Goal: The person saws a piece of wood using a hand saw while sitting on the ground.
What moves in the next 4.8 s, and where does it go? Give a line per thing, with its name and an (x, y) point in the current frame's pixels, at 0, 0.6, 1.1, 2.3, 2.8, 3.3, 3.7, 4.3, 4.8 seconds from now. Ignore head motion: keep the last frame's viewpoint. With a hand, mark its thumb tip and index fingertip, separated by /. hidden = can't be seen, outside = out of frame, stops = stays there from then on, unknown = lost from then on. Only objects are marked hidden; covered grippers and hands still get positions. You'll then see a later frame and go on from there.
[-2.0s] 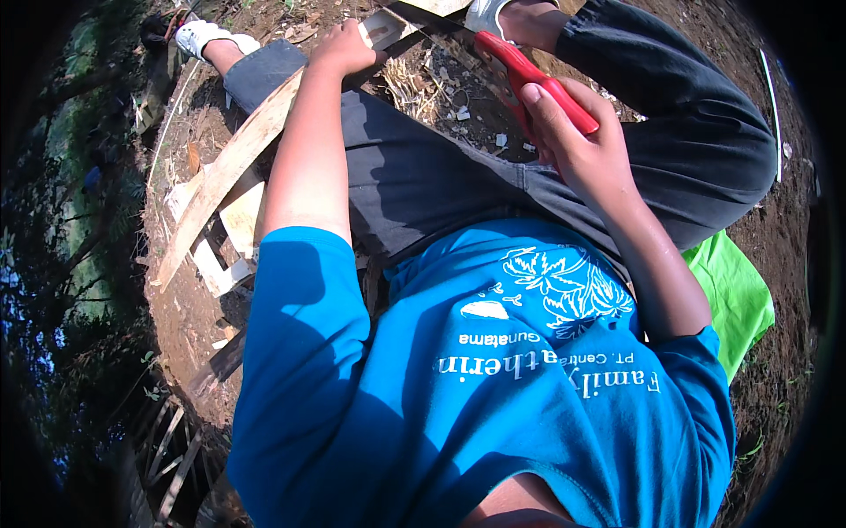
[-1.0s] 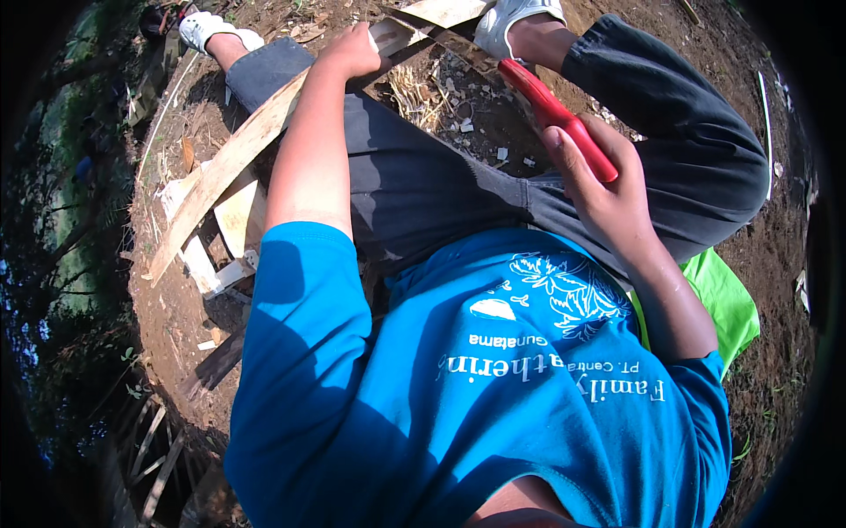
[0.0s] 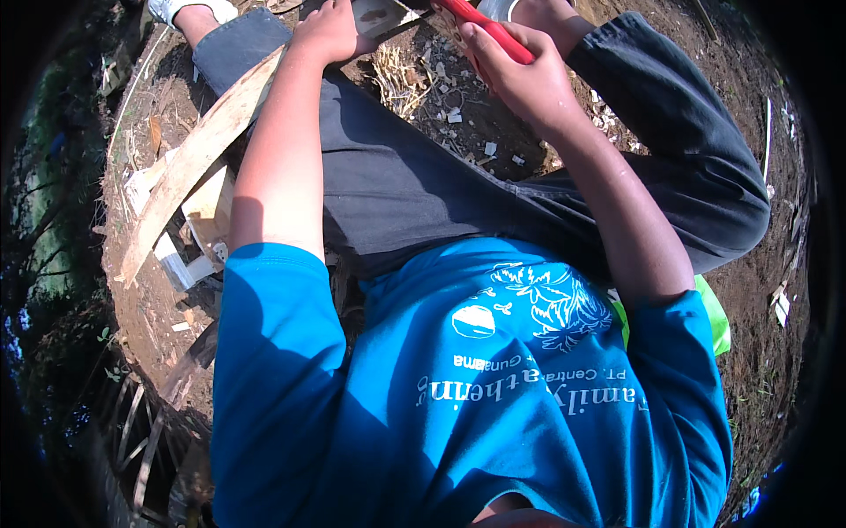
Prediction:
hand saw with red handle: (443, 7) outside (445, 6) (505, 56) (442, 15) (496, 40) (513, 52) (491, 52) (529, 100)
long pale wooden plank: (231, 112) (219, 128) (223, 124) (219, 140) (222, 132) (220, 130) (225, 120) (238, 109) (238, 88)
left hand: (360, 32)/outside (364, 48)/(336, 3) (363, 42)/(337, 3) (350, 40)/(335, 13) (353, 35)/(335, 10) (380, 23)/(335, 1) outside/(329, 17) outside/(328, 5) outside
right hand: (463, 29)/(470, 53) outside/(418, 8) (442, 14)/(453, 37) (537, 101)/(542, 129) (476, 56)/(489, 79) (540, 102)/(547, 126) (555, 112)/(558, 135) (537, 110)/(543, 139) (571, 171)/(564, 187)

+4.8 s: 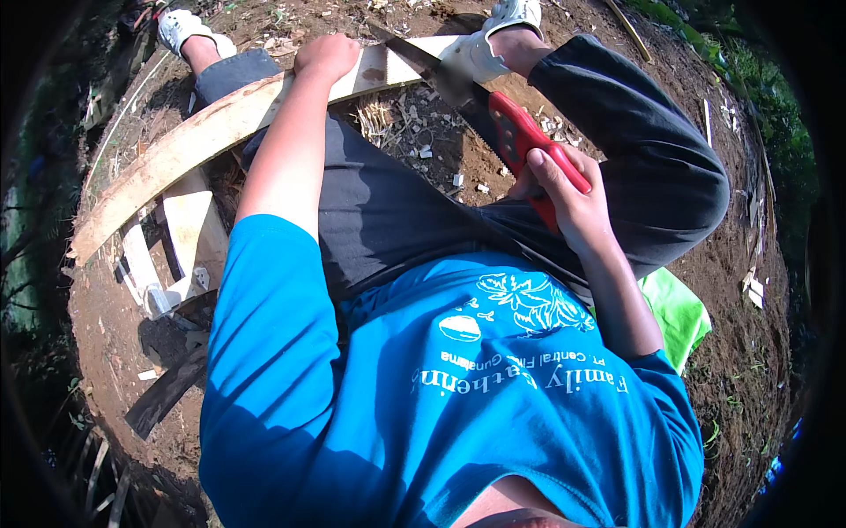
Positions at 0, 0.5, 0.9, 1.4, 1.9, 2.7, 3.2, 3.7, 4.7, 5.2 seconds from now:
hand saw with red handle: (494, 108) (498, 103) (485, 106) (461, 87) (452, 84) (455, 56) (449, 60) (514, 120) (470, 78) (473, 85)
long pale wooden plank: (235, 116) (233, 149) (248, 136) (249, 151) (244, 146) (254, 133) (263, 134) (256, 138) stops
left hand: (350, 44)/(341, 49) (340, 56)/(330, 67) (361, 50)/(347, 66) (362, 54)/(352, 71) (360, 55)/(353, 71) (379, 46)/(359, 63) (372, 49)/(352, 69) (375, 48)/(359, 61) (381, 49)/(369, 61) (387, 44)/(370, 59)
right hand: (531, 155)/(527, 178) (534, 157)/(532, 178) (508, 161)/(507, 183) (494, 116)/(490, 139) (481, 118)/(480, 142) (470, 90)/(465, 112) (453, 80)/(448, 96) (544, 166)/(532, 187) (490, 110)/(499, 128) (486, 74)/(485, 92)

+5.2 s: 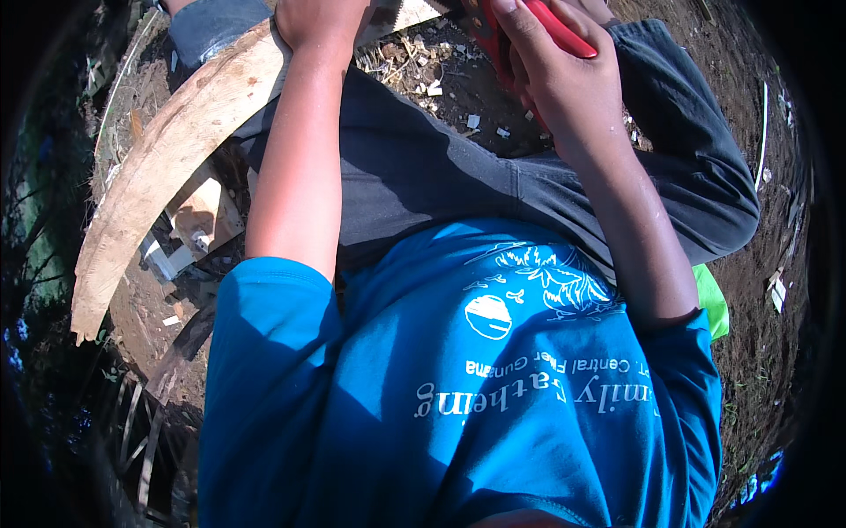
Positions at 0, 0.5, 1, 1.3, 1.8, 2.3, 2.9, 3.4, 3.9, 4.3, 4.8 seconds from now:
hand saw with red handle: (482, 13) (464, 6) (469, 11) (555, 92) (514, 37) (506, 12) (507, 28) outside outside outside outside
right hand: outside/(503, 23) (488, 60)/(499, 72) (495, 66)/(495, 87) (592, 176)/(577, 191) (555, 120)/(547, 137) (548, 73)/(537, 94) (536, 84)/(532, 109) outside/(494, 16) (466, 34)/(473, 52) outside (457, 60)/(456, 73)

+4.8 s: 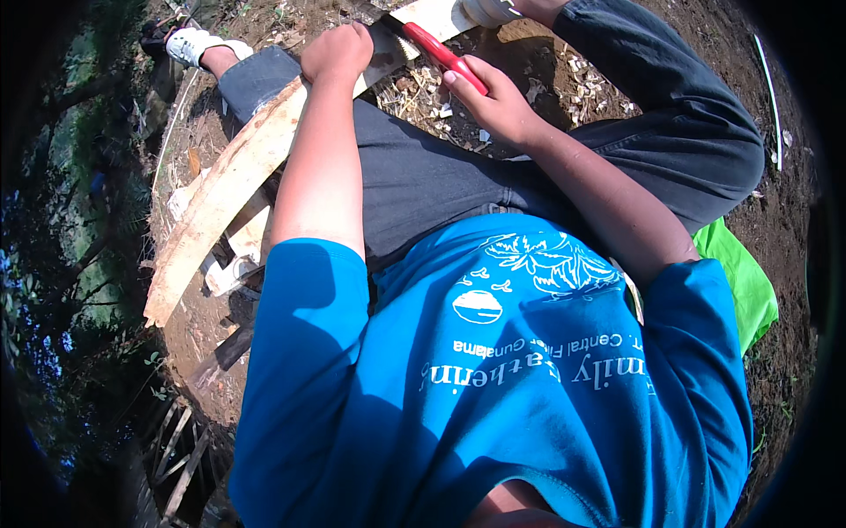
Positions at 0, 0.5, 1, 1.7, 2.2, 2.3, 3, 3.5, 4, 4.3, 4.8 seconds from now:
hand saw with red handle: (410, 32) (423, 39) (425, 48) (440, 47) (439, 43) (403, 31) (420, 40) (460, 57) (432, 27) (426, 35) (436, 38)
left hand: (355, 27)/(349, 44) (382, 62)/(351, 31) (357, 74)/(344, 38) (348, 77)/(343, 43) (351, 76)/(344, 40) (352, 75)/(345, 41) stops
right hand: (446, 81)/(452, 92) (452, 89)/(455, 104) (454, 94)/(464, 112) (476, 99)/(488, 123) (475, 84)/(489, 112) (436, 75)/(454, 99) (452, 80)/(467, 101) (494, 100)/(509, 127) (428, 42)/(449, 58) (449, 72)/(462, 84) (466, 71)/(479, 88)

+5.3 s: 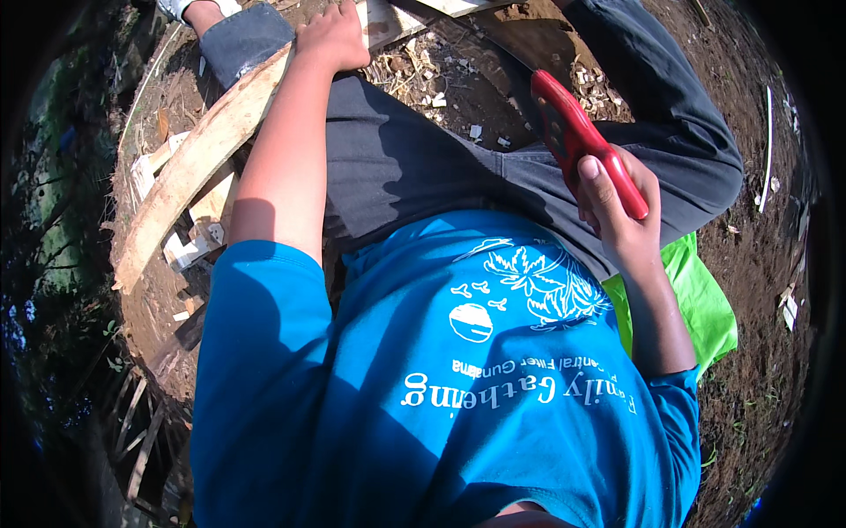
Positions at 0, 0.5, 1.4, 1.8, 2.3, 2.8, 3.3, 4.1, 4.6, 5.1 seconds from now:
hand saw with red handle: (539, 84) (432, 15) (435, 17) outside (534, 81) (446, 14) outside (454, 53) (446, 24) (465, 29)
left hand: (354, 42)/outside (354, 51)/(343, 8) (341, 5)/(325, 26) (340, 6)/(327, 30) (332, 5)/(327, 28) (330, 8)/(328, 32) (333, 4)/(327, 22) (345, 0)/(329, 15) (341, 59)/(332, 11) (337, 58)/(328, 10)
right hand: (578, 159)/(582, 187) (453, 58)/(466, 83) (457, 62)/(467, 85) (451, 9)/(460, 33) (579, 148)/(579, 174) (487, 46)/(492, 77) (437, 42)/(452, 43) (491, 134)/(484, 122) (485, 95)/(477, 80) (491, 74)/(494, 96)

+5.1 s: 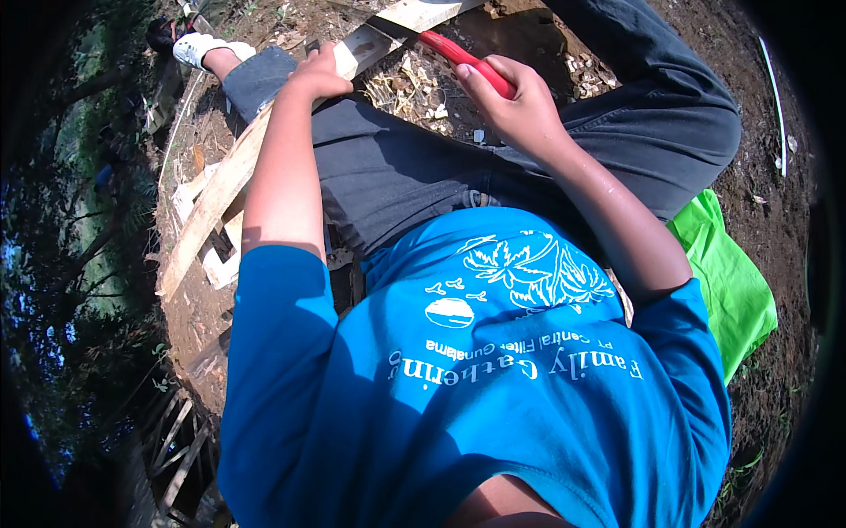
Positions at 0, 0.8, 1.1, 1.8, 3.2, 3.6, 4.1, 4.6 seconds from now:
hand saw with red handle: (427, 38) (456, 54) (471, 64) (404, 30) (436, 36) (428, 36) (410, 34) (475, 55)
long pale wooden plank: (256, 140) (252, 143) (249, 146) (254, 156) (247, 153) (251, 151) (247, 157) (244, 159)
right hand: (457, 72)/(471, 93) (497, 97)/(519, 120) (512, 110)/(527, 130) (436, 68)/(457, 79) (474, 73)/(494, 94) (462, 66)/(480, 85) (447, 77)/(466, 87) (510, 94)/(516, 105)

